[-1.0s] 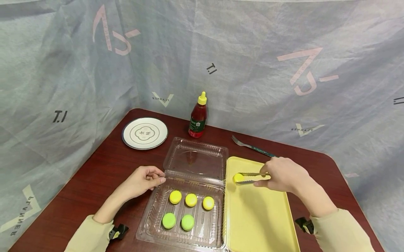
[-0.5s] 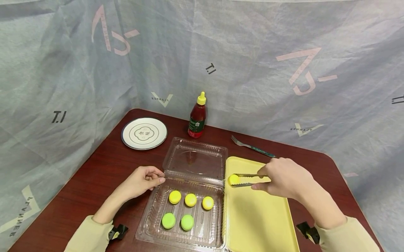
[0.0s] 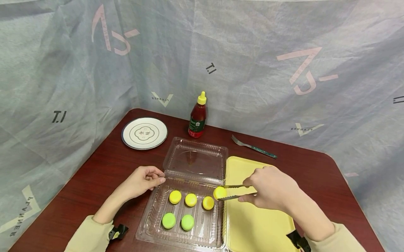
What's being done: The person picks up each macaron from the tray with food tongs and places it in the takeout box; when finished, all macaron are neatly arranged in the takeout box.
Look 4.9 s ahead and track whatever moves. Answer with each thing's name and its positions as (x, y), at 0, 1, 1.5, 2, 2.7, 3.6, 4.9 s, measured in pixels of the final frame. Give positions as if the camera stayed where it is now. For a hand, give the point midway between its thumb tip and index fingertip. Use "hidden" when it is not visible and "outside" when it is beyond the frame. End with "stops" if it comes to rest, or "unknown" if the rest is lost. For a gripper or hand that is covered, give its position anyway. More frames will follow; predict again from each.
metal food tongs: (247, 191) (229, 216) (224, 219) (223, 220) (224, 220) (241, 207) (287, 175)
yellow macaron: (220, 193) (209, 220) (207, 224) stops
right hand: (249, 199) (235, 220) (231, 224) (231, 225) (231, 225) (241, 212) (283, 177)

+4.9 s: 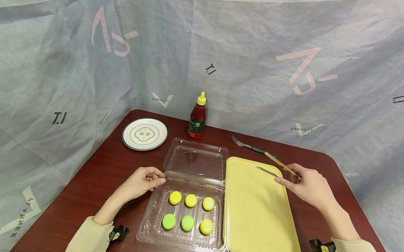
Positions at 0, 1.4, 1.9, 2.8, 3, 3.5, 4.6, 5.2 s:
metal food tongs: (287, 175) (305, 186) (306, 190) (306, 198) (306, 199) (306, 199) stops
right hand: (283, 177) (301, 184) (304, 190) (304, 195) (304, 193) (304, 195) (306, 190) (290, 176)

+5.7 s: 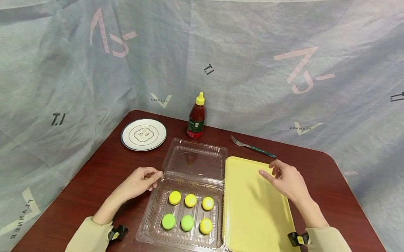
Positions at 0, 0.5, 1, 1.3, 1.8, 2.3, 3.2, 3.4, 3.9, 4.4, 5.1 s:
clear plastic hinged takeout box: (188, 195) (188, 195) (188, 195) (188, 195) (189, 195) (189, 191) (191, 189) (191, 191) (190, 198) (189, 205) (189, 207)
left hand: (164, 177) (163, 171) (164, 157) (168, 153) (171, 154) (171, 150) (164, 148) (162, 151) (158, 165) (155, 180) (156, 194)
right hand: (267, 171) (248, 166) (236, 163) (231, 163) (229, 164) (231, 159) (238, 162) (239, 168) (239, 183) (238, 200) (233, 215)

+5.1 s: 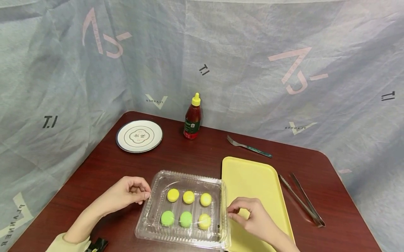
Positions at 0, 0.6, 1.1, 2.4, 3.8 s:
left hand: (152, 196) (152, 198) (151, 200) (149, 211) (147, 212)
right hand: (230, 215) (229, 216) (228, 219) (225, 226) (228, 224)

